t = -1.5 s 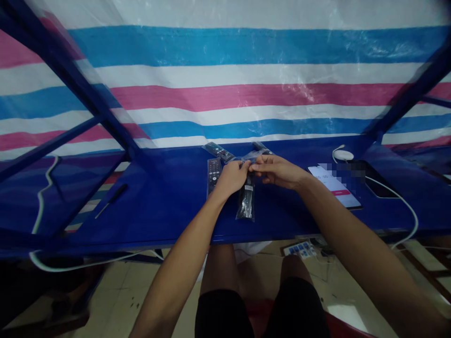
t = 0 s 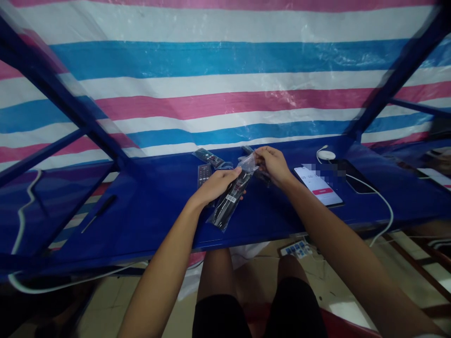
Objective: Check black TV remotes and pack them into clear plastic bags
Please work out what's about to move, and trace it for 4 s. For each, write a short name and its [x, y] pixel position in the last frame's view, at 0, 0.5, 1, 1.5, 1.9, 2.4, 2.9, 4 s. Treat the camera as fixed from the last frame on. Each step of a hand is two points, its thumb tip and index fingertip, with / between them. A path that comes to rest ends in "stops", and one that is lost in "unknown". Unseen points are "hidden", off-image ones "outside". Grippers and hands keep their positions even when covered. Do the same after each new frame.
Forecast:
black TV remote: [230, 199] [221, 203] [188, 171] [216, 170] [223, 153] [225, 153] [243, 159] [225, 160]
clear plastic bag: [233, 194] [226, 193] [200, 171] [213, 168] [214, 144] [211, 124] [181, 154] [234, 177]
left hand: [244, 169]/[245, 185] [240, 187]/[241, 186] [218, 186]/[218, 178] [207, 179]/[209, 169] [158, 118]/[186, 132] [214, 114]/[211, 113] [165, 144]/[164, 146] [229, 152]/[233, 150]
right hand: [255, 150]/[257, 154] [256, 148]/[256, 153] [245, 154]/[243, 161] [238, 173]/[234, 167] [242, 159]/[241, 158] [239, 161]/[231, 165] [253, 161]/[249, 165] [247, 152]/[246, 153]

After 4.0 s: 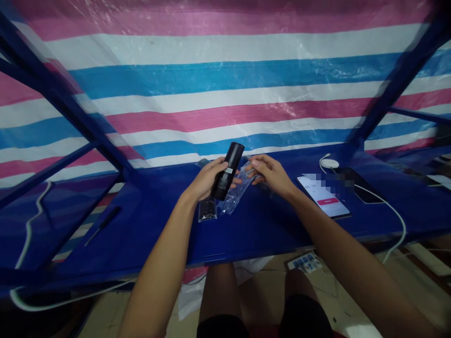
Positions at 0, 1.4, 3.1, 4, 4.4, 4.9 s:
black TV remote: [228, 171] [229, 193] [241, 174] [231, 180] [233, 180] [235, 180]
clear plastic bag: [237, 189] [233, 198] stops
left hand: [232, 164]/[236, 162] [240, 188]/[240, 186] [228, 184]/[229, 172] [230, 185]/[233, 172] [234, 186]/[236, 173] [236, 186]/[239, 174]
right hand: [249, 164]/[248, 164] [244, 171]/[248, 168] [264, 153]/[266, 172] [245, 180]/[242, 172] [246, 175]/[242, 172] [242, 185]/[243, 174]

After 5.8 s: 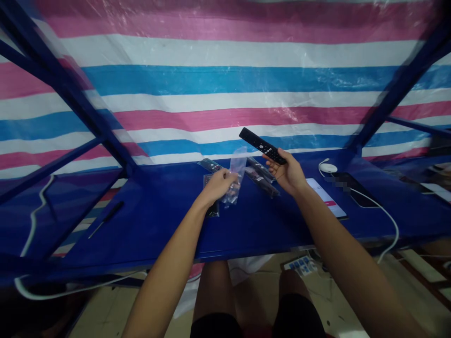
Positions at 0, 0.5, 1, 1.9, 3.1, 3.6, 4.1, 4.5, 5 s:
black TV remote: [263, 146] [238, 174] [234, 179] [258, 194] [268, 221] [255, 225] [244, 229] [241, 230] [224, 235]
clear plastic bag: [235, 176] [177, 160] [180, 162] [206, 192] [187, 246] [189, 250] [195, 249] [238, 234] [223, 240]
left hand: [241, 173]/[236, 179] [189, 157]/[184, 156] [193, 158]/[191, 157] [223, 200]/[228, 200] [252, 236]/[256, 221] [251, 242]/[252, 208] [247, 238]/[249, 221] [255, 239]/[254, 213] [244, 288]/[254, 284]
right hand: [277, 148]/[271, 151] [247, 183]/[244, 169] [243, 187]/[238, 173] [266, 203]/[262, 186] [281, 230]/[269, 215] [273, 232]/[263, 214] [258, 233]/[254, 215] [275, 229]/[268, 221] [261, 232]/[253, 215]

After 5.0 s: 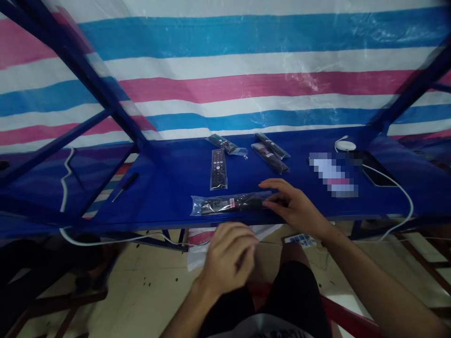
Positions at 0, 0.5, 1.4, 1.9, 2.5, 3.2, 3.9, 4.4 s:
black TV remote: [231, 204] [263, 187] [262, 195] [262, 193] [257, 194] [254, 198] [254, 196] [256, 195]
clear plastic bag: [231, 204] [264, 185] [269, 194] [268, 192] [262, 193] [257, 197] stops
black remote in clear bag: [218, 169] [218, 169] [209, 155] [210, 158] stops
left hand: [248, 247]/[258, 244] [266, 242]/[277, 239] [231, 167]/[232, 161] [276, 207]/[290, 193] [273, 205]/[290, 193] [254, 205]/[262, 188] [252, 207]/[270, 194] [250, 206]/[262, 194]
right hand: [267, 202]/[260, 187] [293, 160]/[289, 150] [313, 188]/[313, 183] [301, 185]/[310, 173] [297, 183]/[309, 167] [279, 196]/[270, 182] [280, 204]/[273, 182] [278, 217]/[265, 189]

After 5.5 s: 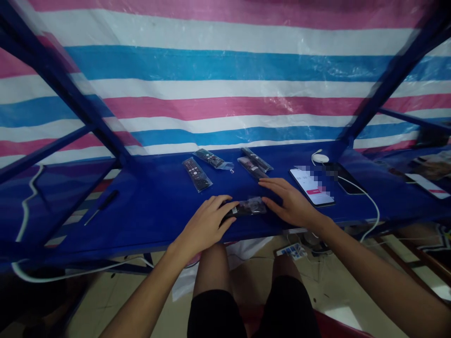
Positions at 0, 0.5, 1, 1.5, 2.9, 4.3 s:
black TV remote: [237, 209] [220, 187] [205, 181] hidden [206, 174] [206, 174]
clear plastic bag: [240, 208] [222, 184] [206, 180] hidden [206, 173] [206, 173]
black remote in clear bag: [197, 175] [197, 175] [186, 169] stops
black remote in clear bag: [253, 170] [253, 171] [255, 170] [254, 156] [221, 214] [220, 208]
left hand: [234, 217]/[240, 204] [223, 196]/[223, 183] [211, 176]/[204, 171] [221, 155]/[222, 160] [235, 194]/[242, 194] [243, 191]/[242, 200]
right hand: [265, 199]/[257, 182] [258, 180]/[257, 172] [263, 177]/[260, 170] [268, 154]/[264, 155] [243, 195]/[237, 192] [242, 195]/[239, 194]

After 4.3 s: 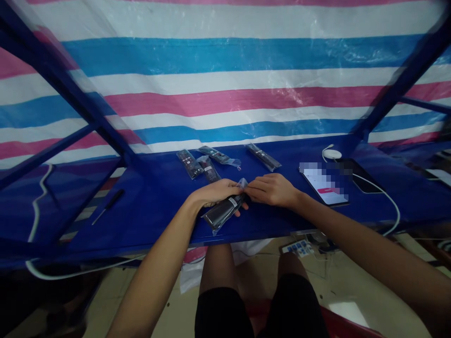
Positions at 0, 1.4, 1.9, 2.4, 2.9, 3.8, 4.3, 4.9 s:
black remote in clear bag: [225, 208] [243, 202] stops
left hand: [250, 190]/[249, 200] [267, 239]/[262, 212] [270, 238]/[267, 211] stops
right hand: [248, 195]/[245, 194] [262, 197]/[261, 199] [263, 202]/[263, 206] [261, 201]/[262, 205] [262, 199]/[262, 203] [257, 203]/[259, 204] [262, 202]/[257, 203] [256, 196]/[259, 201]

